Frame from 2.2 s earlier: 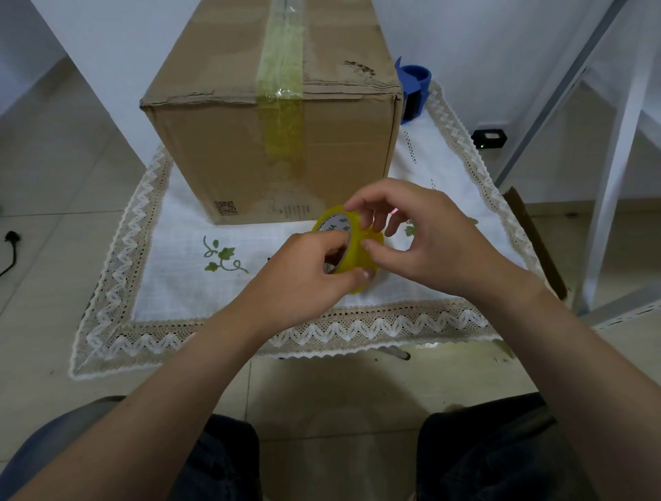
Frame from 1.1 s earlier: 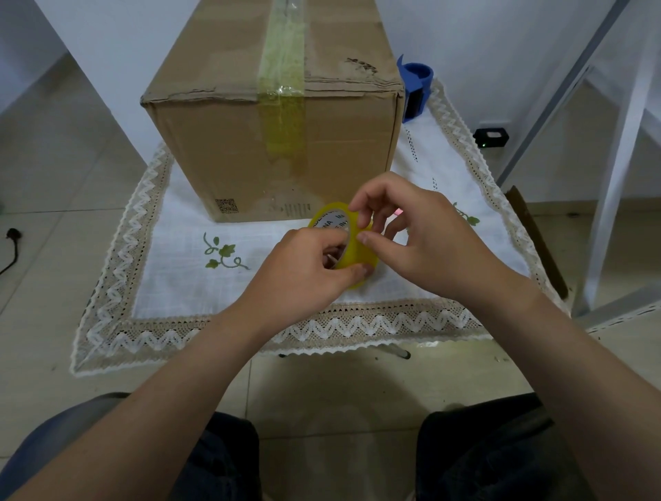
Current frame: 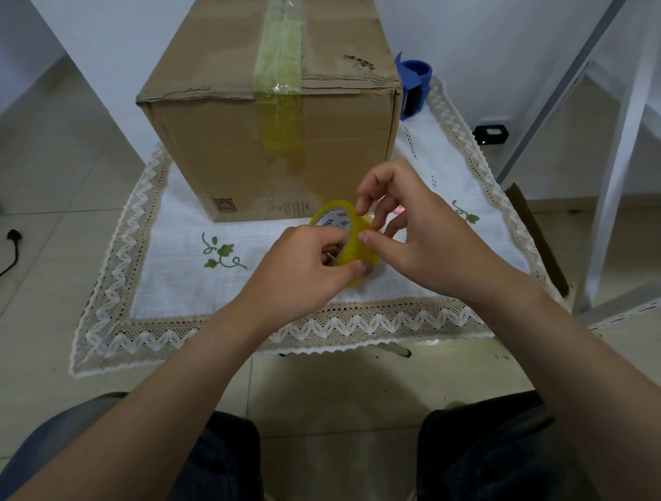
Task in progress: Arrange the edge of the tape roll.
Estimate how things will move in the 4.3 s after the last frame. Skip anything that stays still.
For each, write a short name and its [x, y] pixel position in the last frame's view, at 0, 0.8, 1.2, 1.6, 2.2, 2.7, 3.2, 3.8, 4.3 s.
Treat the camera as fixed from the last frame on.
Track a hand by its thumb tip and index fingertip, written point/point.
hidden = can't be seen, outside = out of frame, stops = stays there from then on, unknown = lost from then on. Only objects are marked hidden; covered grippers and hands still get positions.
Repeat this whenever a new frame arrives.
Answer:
left hand: [370, 260]/[352, 265] [366, 259]/[350, 261] [364, 256]/[352, 261] [362, 256]/[356, 261] [366, 269]/[339, 278] [367, 268]/[349, 276] [357, 257]/[351, 263] [348, 232]/[353, 244] [347, 232]/[339, 248]
right hand: [362, 238]/[363, 200] [359, 238]/[354, 215] [360, 228]/[354, 218] [364, 226]/[362, 221] [371, 229]/[370, 235] [374, 240]/[378, 240] [362, 224]/[357, 219] [371, 213]/[371, 216] [369, 217]/[366, 168]

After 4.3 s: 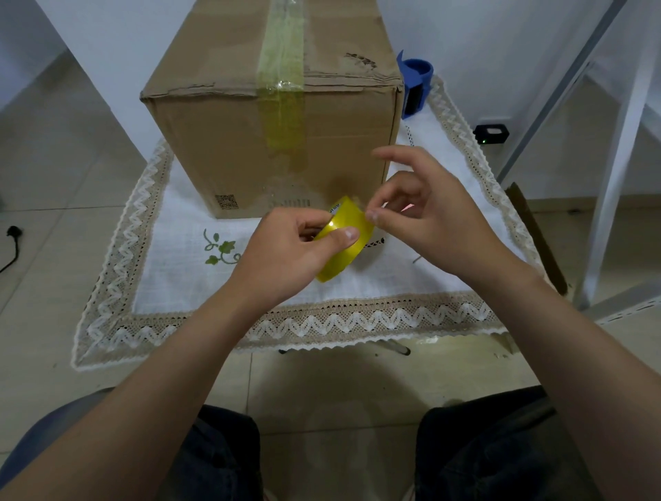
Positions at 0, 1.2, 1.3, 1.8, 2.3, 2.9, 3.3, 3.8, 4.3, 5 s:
yellow tape roll: [342, 238] [342, 236] [339, 236] [340, 239] [342, 244] [341, 243] [340, 243] [373, 208] [358, 220] [360, 230]
left hand: [349, 229]/[340, 245] [349, 223]/[350, 238] [348, 224]/[349, 238] [358, 233]/[342, 248] [361, 245]/[341, 265] [360, 244]/[342, 265] [361, 245]/[341, 263] [340, 215]/[329, 226] [344, 216]/[343, 206] [340, 225]/[344, 224]
right hand: [370, 215]/[368, 166] [375, 216]/[362, 206] [374, 225]/[357, 205] [373, 238]/[363, 189] [373, 242]/[380, 211] [372, 240]/[379, 210] [372, 240]/[385, 218] [369, 204]/[365, 209] [344, 232]/[352, 227] [342, 240]/[353, 236]

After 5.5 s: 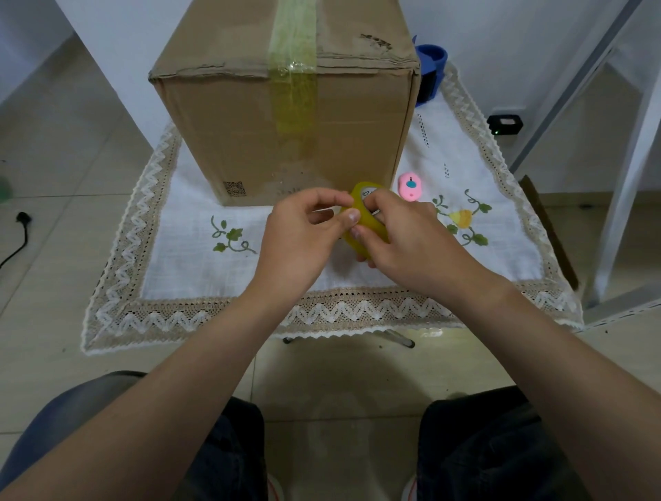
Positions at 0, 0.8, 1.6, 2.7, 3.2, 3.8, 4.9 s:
left hand: [351, 212]/[351, 202] [351, 215]/[349, 204] [353, 211]/[353, 201] [353, 212]/[357, 207] [346, 216]/[351, 213] [350, 211]/[353, 201] [341, 214]/[350, 231]

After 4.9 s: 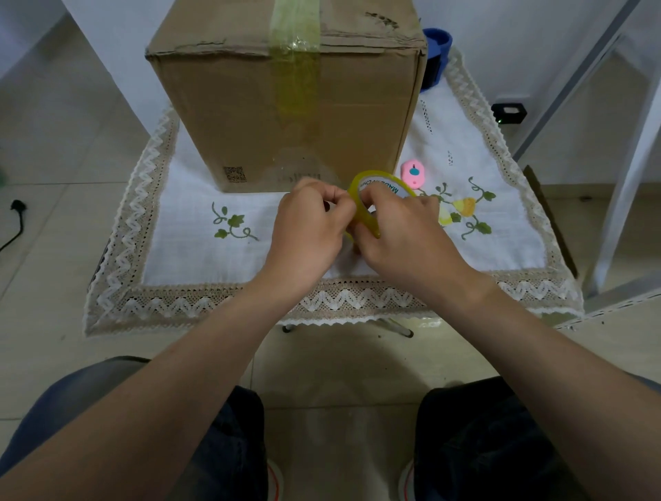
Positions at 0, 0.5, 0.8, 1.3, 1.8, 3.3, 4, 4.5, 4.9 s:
yellow tape roll: [379, 208] [374, 203] [362, 196] [362, 211] [353, 211] [344, 217] [344, 221] [340, 221] [348, 219]
left hand: [344, 200]/[353, 218] [333, 182]/[337, 178] [371, 204]/[373, 194] [361, 201]/[363, 210] [346, 172]/[363, 195] [360, 180]/[368, 181] [356, 176]/[371, 191] [355, 172]/[365, 185] [370, 183]/[374, 142]
right hand: [355, 217]/[362, 213] [364, 202]/[369, 200] [365, 181]/[365, 194] [380, 168]/[378, 166] [385, 163]/[376, 160] [433, 127]/[422, 134] [389, 171]/[379, 159] [378, 159]/[372, 181] [374, 183]/[394, 193]

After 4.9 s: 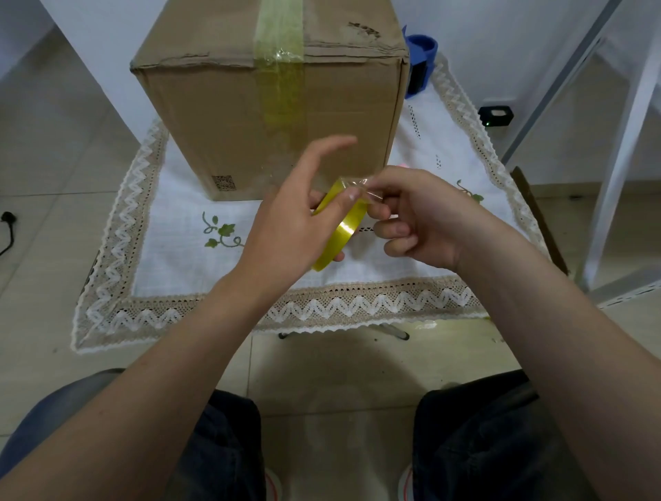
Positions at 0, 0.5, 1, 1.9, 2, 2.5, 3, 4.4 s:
yellow tape roll: [337, 225] [317, 219] [335, 225] [343, 225] [343, 225] [342, 219] [339, 219] [453, 162]
left hand: [357, 189]/[359, 149] [325, 173]/[326, 187] [337, 182]/[342, 162] [336, 168]/[336, 182] [335, 168]/[336, 182] [336, 161]/[343, 172] [329, 170]/[332, 176] [299, 158]/[320, 160]
right hand: [362, 189]/[381, 198] [375, 176]/[367, 168] [361, 184]/[356, 199] [355, 158]/[362, 168] [360, 152]/[370, 175] [355, 174]/[355, 174] [361, 172]/[345, 165] [446, 160]/[454, 144]

